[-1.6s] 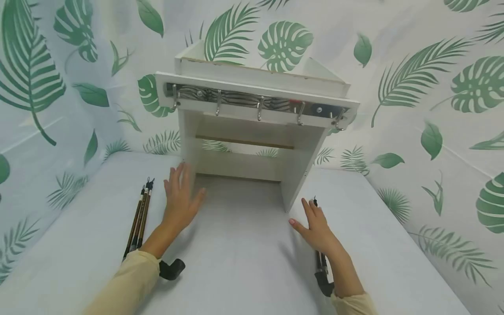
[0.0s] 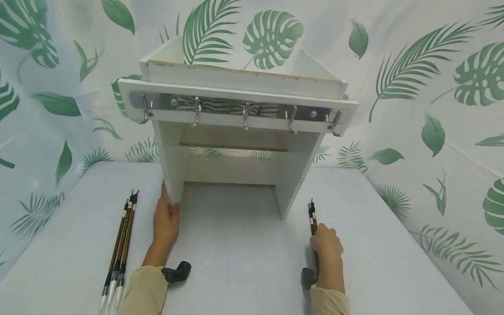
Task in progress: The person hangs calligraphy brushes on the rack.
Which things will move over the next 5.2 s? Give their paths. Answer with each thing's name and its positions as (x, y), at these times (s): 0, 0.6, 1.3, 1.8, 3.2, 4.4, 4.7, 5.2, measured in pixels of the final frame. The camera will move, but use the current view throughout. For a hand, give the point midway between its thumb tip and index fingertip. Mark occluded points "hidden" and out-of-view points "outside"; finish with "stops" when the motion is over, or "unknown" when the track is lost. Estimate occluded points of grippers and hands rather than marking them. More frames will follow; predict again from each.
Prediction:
brown calligraphy brush: (317, 241) (320, 237) (332, 224) (334, 218) (330, 209) (323, 208) (322, 207) (319, 204)
right hand: (325, 236) (329, 226) (344, 208) (348, 198) (341, 194) (335, 193) (333, 191) (329, 190)

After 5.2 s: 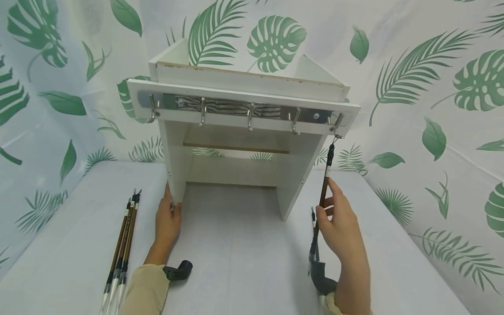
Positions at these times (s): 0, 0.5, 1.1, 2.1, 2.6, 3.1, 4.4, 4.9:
brown calligraphy brush: (321, 205) (312, 191) (317, 187) (311, 180) stops
dark thin calligraphy brush: (317, 249) (317, 249) (317, 249) (317, 249) (317, 249) (318, 249) (333, 196) (296, 193)
right hand: (331, 191) (321, 187) (319, 188) (328, 215) (325, 227) (325, 234) (350, 184) (315, 181)

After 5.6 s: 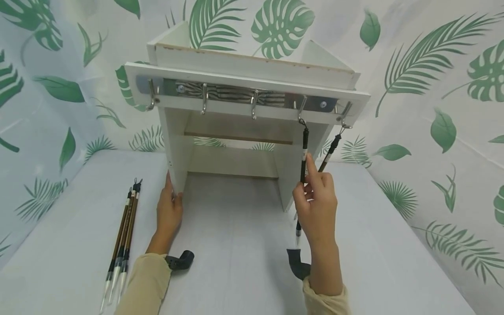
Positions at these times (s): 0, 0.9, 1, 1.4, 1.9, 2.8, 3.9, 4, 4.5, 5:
dark thin calligraphy brush: (302, 182) (300, 178) (300, 178) (300, 178) (298, 177) (288, 181) (280, 171) stops
right hand: (314, 170) (313, 166) (313, 166) (313, 165) (309, 166) (300, 171) (310, 168) (320, 167) (353, 164) (351, 152)

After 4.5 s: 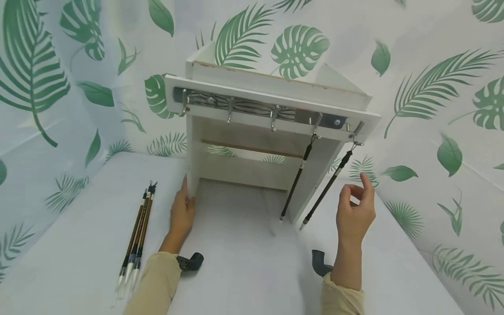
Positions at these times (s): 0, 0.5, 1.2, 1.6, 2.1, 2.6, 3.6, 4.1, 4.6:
brown calligraphy brush: (139, 230) (139, 230) (139, 230) (139, 230) (139, 230) (139, 230) (145, 222) stops
left hand: (199, 186) (200, 187) (200, 185) (200, 185) (200, 185) (193, 190) (158, 212) (161, 217) (164, 217)
right hand: (363, 178) (361, 166) (338, 174) (323, 179) stops

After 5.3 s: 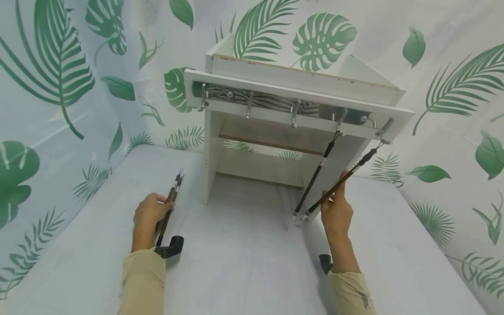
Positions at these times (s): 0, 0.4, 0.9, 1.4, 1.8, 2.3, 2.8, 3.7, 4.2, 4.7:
brown calligraphy brush: (165, 211) (164, 206) (162, 196) (164, 183) (167, 173) (170, 168) (177, 166) (181, 168) (182, 169) (185, 167)
left hand: (179, 205) (176, 200) (176, 185) (177, 174) (179, 166) (181, 162) (189, 162) (193, 163) (194, 164) (198, 162)

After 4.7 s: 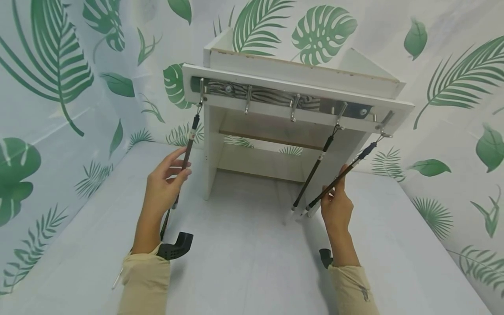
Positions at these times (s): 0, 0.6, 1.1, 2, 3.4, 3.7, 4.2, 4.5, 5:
brown calligraphy brush: (185, 164) (195, 158) (201, 156) stops
brown calligraphy brush: (166, 221) (166, 221) (166, 221) (166, 221) (179, 208) (178, 197) (185, 177) (187, 170) (213, 175)
left hand: (198, 158) (205, 164) (204, 168) (190, 192) (189, 192) (187, 181) (191, 165) (191, 159) (215, 165)

